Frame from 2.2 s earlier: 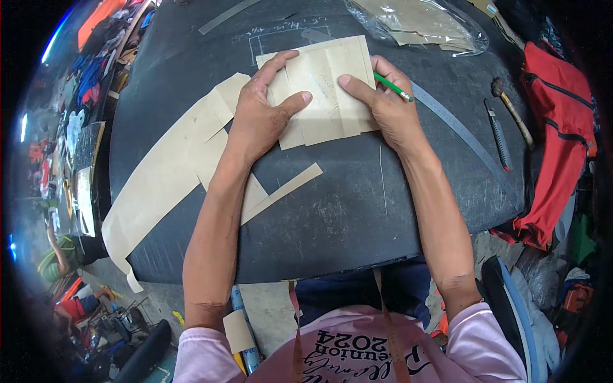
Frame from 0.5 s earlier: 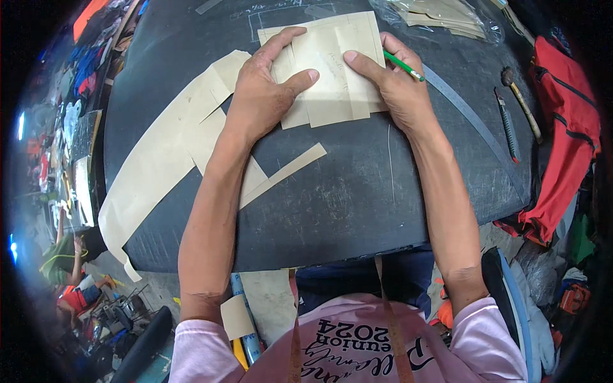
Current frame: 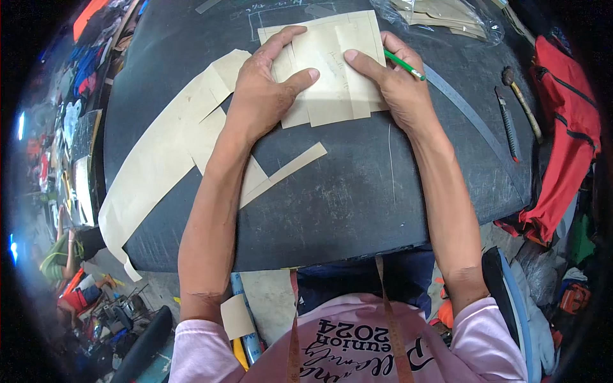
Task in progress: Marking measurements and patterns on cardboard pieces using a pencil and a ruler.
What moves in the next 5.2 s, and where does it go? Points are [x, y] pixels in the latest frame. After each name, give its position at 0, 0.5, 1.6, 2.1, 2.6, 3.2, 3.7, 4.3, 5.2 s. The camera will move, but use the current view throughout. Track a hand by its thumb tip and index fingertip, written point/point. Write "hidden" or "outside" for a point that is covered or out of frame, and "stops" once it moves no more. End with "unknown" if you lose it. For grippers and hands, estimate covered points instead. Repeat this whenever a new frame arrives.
left hand: [319, 74]/[304, 34] [318, 74]/[305, 34] [319, 76]/[305, 33] [312, 75]/[261, 8] [307, 68]/[262, 4] [308, 65]/[282, 10] [310, 65]/[278, 9] [311, 65]/[280, 10] [313, 71]/[308, 42]

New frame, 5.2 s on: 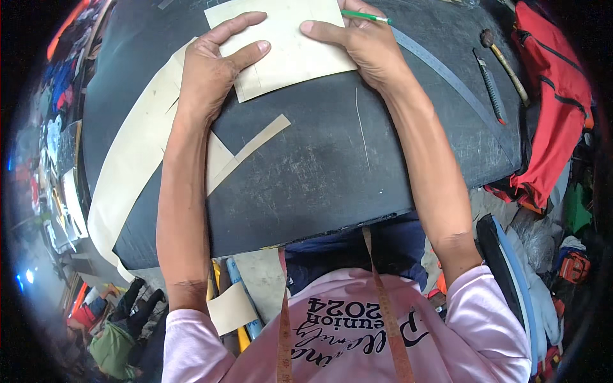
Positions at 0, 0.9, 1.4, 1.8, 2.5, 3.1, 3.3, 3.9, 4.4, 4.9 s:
stack of tan cardboard pattern pieces: [284, 40] [281, 31] [283, 36] [284, 35] [282, 39] [281, 37] [279, 36] [275, 32] [276, 31] [277, 36]
green pencil: [361, 15] [374, 29] [369, 33] [370, 32] [367, 35] [364, 26] [363, 26] [357, 24] [357, 26] [355, 33]
left hand: [270, 46]/[264, 19] [264, 51]/[262, 28] [276, 55]/[267, 24] [273, 53]/[266, 20] [267, 59]/[267, 32] [279, 60]/[270, 29] [276, 61]/[267, 30] [271, 54]/[262, 26] [272, 53]/[265, 25] [272, 59]/[268, 34]
right hand: [301, 25]/[309, 13] [333, 2]/[305, 4] [303, 31]/[300, 9] [304, 28]/[303, 11] [297, 32]/[300, 15] [296, 29]/[300, 10] [293, 28]/[298, 10] [299, 52]/[296, 15] [301, 56]/[295, 16] [299, 60]/[295, 21]

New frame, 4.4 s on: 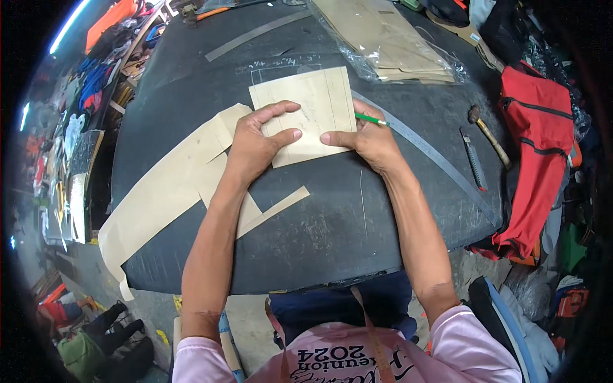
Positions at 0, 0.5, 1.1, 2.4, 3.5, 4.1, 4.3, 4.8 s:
stack of tan cardboard pattern pieces: [306, 116] [306, 120] [306, 120] [306, 121] [310, 126] stops
left hand: [301, 134]/[298, 108] [300, 139]/[299, 116] [299, 139]/[299, 120] [300, 136]/[300, 117] [301, 141]/[300, 110] [303, 140]/[301, 105] [303, 142]/[301, 106] [305, 147]/[304, 107]
right hand: [322, 140]/[321, 104] [320, 143]/[320, 108] [321, 145]/[320, 110] [321, 144]/[320, 112] [324, 126]/[326, 102] [327, 118]/[331, 99] stops

